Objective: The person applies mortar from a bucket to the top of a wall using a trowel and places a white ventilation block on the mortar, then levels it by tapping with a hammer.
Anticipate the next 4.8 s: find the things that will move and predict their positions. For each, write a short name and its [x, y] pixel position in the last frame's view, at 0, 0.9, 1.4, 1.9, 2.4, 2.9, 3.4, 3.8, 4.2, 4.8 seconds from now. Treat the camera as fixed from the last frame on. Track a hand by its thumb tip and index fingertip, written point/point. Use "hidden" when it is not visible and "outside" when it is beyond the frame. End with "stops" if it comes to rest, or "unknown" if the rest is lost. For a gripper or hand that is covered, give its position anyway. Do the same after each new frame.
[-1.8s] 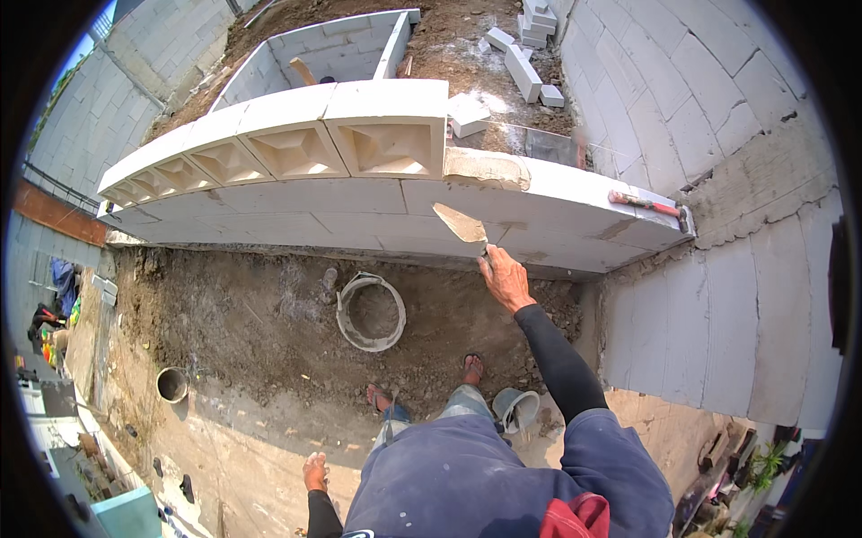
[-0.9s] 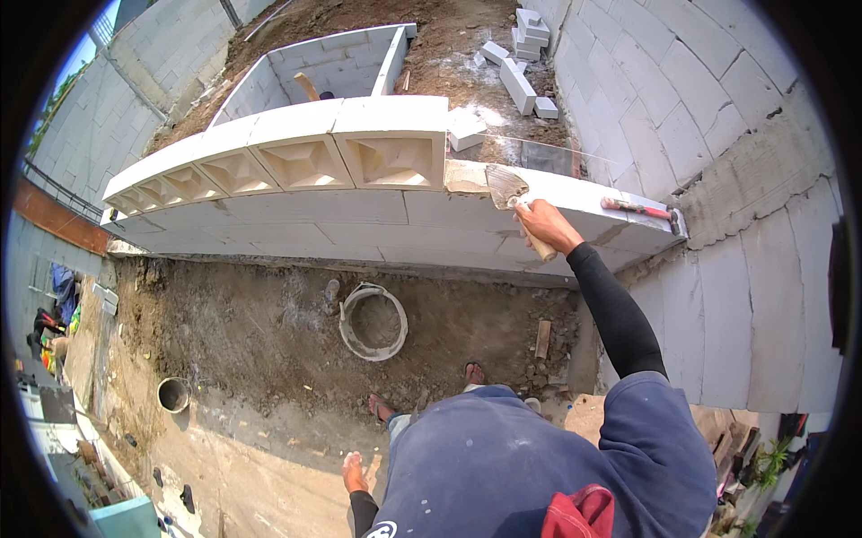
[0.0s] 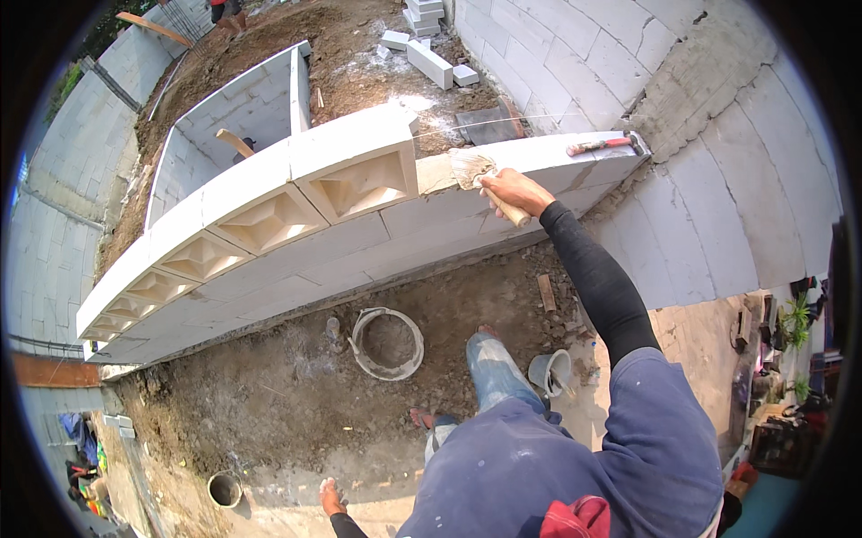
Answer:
metal trowel with wooden handle: [482, 180] [476, 158] [495, 199] [448, 317] [415, 343] [413, 365] [416, 317] [500, 174] [467, 190] [457, 191]
left hand: [330, 478]/[326, 478] [406, 467]/[400, 473] [407, 459]/[400, 464] [435, 509]/[433, 509] outside [468, 536]/outside [403, 502]/[399, 501] [385, 457]/[379, 456] [391, 470]/[386, 467] [374, 462]/[372, 461]
right hand: [485, 179]/[491, 197] [493, 164]/[488, 156] [511, 204]/[503, 223] [461, 327]/[468, 336] [420, 359]/[427, 351] [420, 363]/[430, 368] [438, 317]/[443, 329] [515, 196]/[523, 186] [487, 200]/[501, 205] [463, 192]/[474, 214]

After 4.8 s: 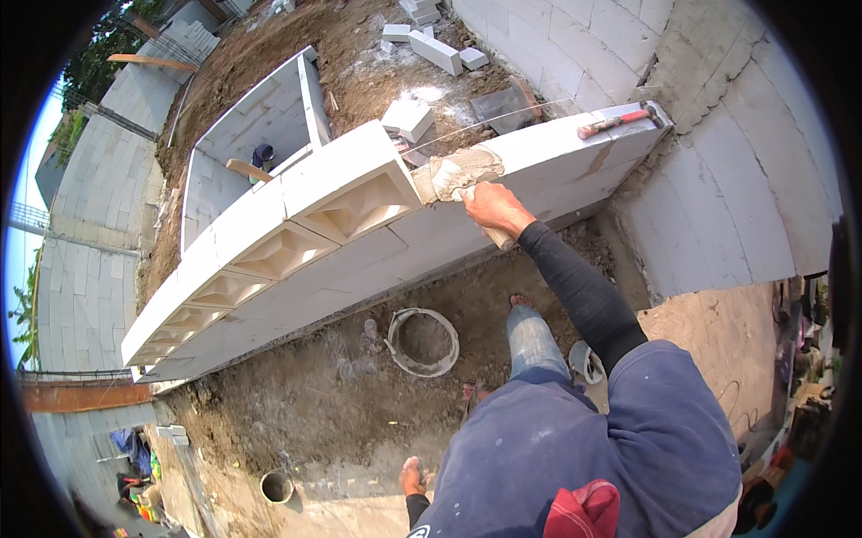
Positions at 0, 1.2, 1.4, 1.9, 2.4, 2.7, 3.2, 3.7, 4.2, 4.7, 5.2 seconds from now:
metal trowel with wooden handle: [461, 191] [519, 190] [516, 202] [463, 323] [446, 347] [444, 356] [434, 372] [482, 303] [423, 206] [415, 202] [443, 229]
left hand: [414, 458]/[413, 456] [427, 470]/[424, 469] [432, 476]/[430, 475] [470, 499]/[469, 498] [520, 527]/[526, 530] [505, 519]/[510, 522] [471, 494]/[468, 495] [412, 460]/[397, 454] [401, 453]/[391, 454] [445, 472]/[433, 473] [441, 455]/[428, 458]
right hand: [466, 192]/[482, 212] [523, 195]/[528, 214] [518, 219]/[521, 226] [471, 341]/[483, 331] [451, 345]/[456, 341] [452, 358]/[457, 353] [446, 374]/[448, 382] [498, 316]/[485, 317] [447, 230]/[447, 216] [449, 227]/[448, 205] [463, 249]/[462, 240]

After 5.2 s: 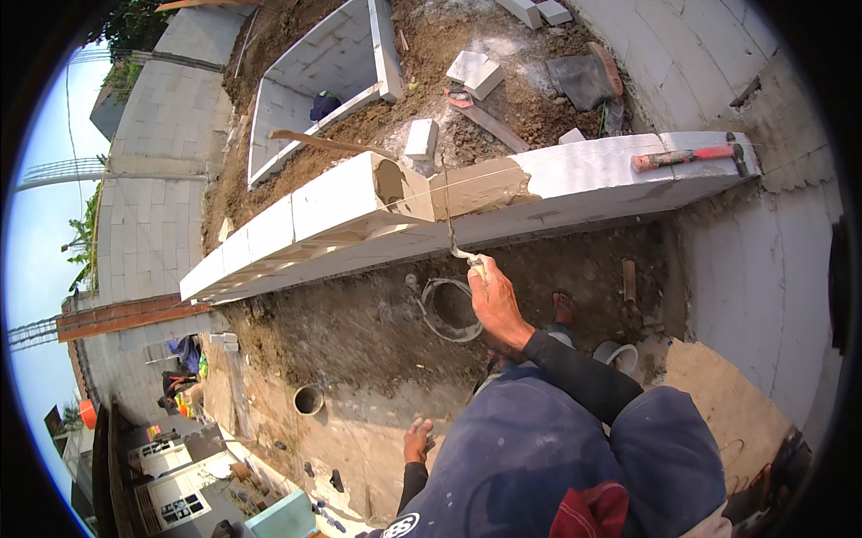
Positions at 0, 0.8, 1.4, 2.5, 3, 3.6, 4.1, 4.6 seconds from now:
metal trowel with wooden handle: [454, 245] [477, 246] [451, 319] [474, 327] [463, 342] [438, 238] [453, 256] [422, 260]
left hand: [428, 422]/[421, 419] [422, 418]/[416, 414] [432, 452]/[432, 449] [469, 480]/[472, 480] [461, 458]/[462, 452] [399, 404]/[394, 397] [418, 433]/[413, 430] [429, 423]/[420, 418]
right hand: [468, 272]/[473, 257] [452, 285]/[462, 275] [443, 345]/[452, 335] [476, 328]/[486, 333] [475, 364]/[473, 368] [427, 272]/[437, 259] [477, 275]/[470, 287] [454, 266]/[445, 286]

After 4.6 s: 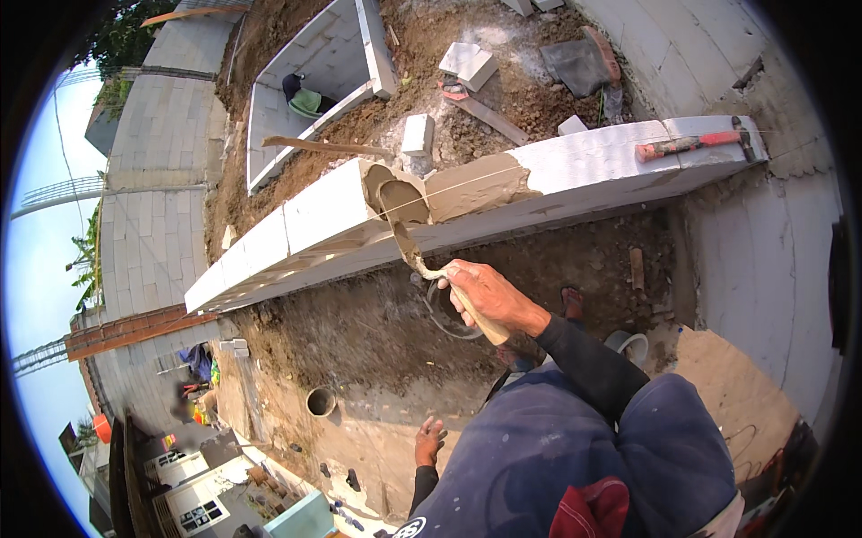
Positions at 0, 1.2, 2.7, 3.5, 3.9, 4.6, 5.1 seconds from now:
metal trowel with wooden handle: [422, 266] [427, 248] [409, 230] [457, 268] [435, 228] [445, 267] [444, 215]
left hand: [440, 424]/[432, 419] [451, 432]/[443, 430] stops
right hand: [455, 271]/[447, 292] [456, 260]/[446, 262] [431, 243]/[429, 255] [477, 267]/[470, 284] [453, 230]/[450, 249] [465, 274]/[459, 292] [456, 213]/[451, 234]

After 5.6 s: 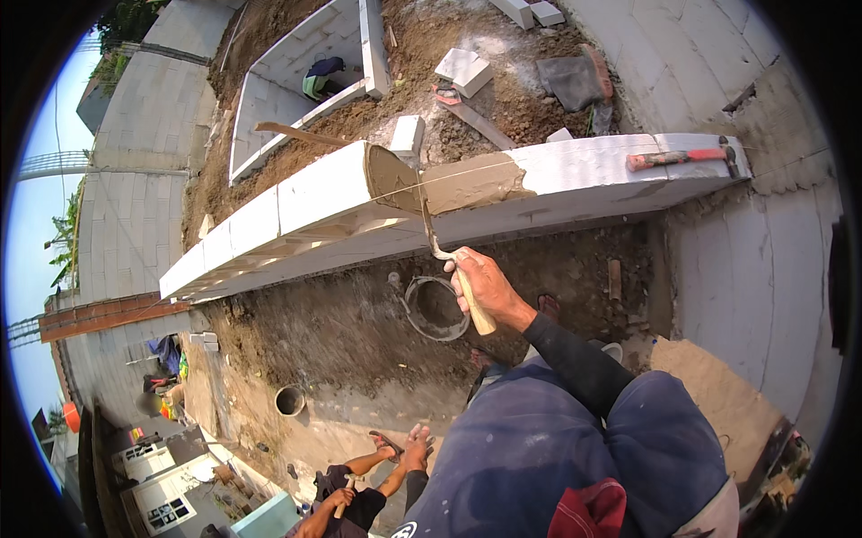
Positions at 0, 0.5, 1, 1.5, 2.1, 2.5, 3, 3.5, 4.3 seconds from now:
metal trowel with wooden handle: [438, 249] [411, 223] [405, 230] [426, 238] [438, 292] [469, 321] [467, 325] [447, 322] [447, 322]
left hand: [428, 428]/[418, 423] [433, 428]/[424, 425] [428, 421]/[422, 418] [427, 425]/[419, 420] [428, 420]/[424, 417] [450, 445]/[448, 443] [416, 437]/[416, 433] [511, 496]/[516, 496] [539, 478]/[549, 480]
right hand: [457, 249]/[447, 268] [435, 231]/[431, 242] [427, 244]/[421, 256] [441, 254]/[431, 265] [450, 302]/[444, 315] [473, 338]/[487, 330] [472, 337]/[486, 332] [462, 298]/[473, 289] [477, 342]/[486, 341]

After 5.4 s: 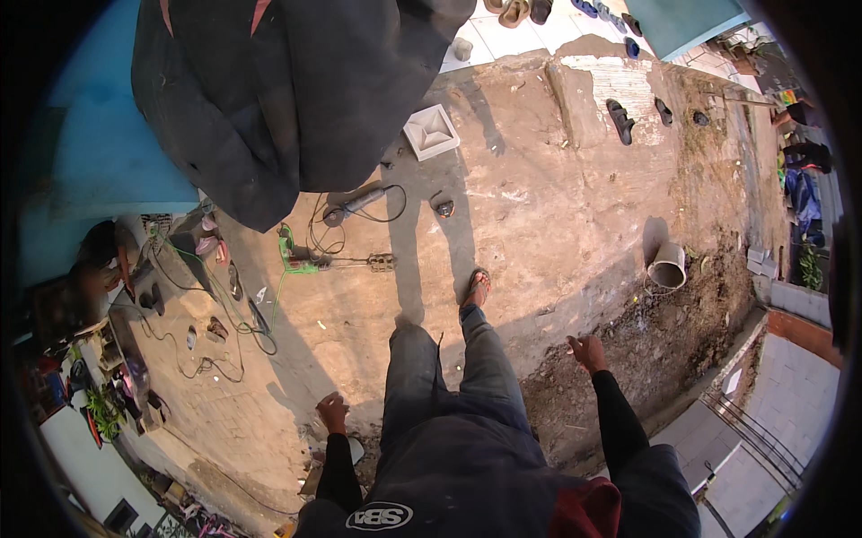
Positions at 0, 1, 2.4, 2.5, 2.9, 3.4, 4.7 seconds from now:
white square ventilation block: [431, 132] [426, 131] [431, 290] [433, 336] [454, 471] [513, 532] outside
left hand: [344, 394]/[333, 389] [463, 373]/[446, 363] [487, 294]/[432, 334] [486, 334]/[434, 369] [492, 455]/[461, 478] [529, 523]/[533, 530] outside
right hand: [568, 339]/[575, 346] [436, 158]/[433, 151] [452, 300]/[463, 295] [449, 340]/[460, 335] [436, 260]/[440, 252] [392, 342]/[392, 323] outside

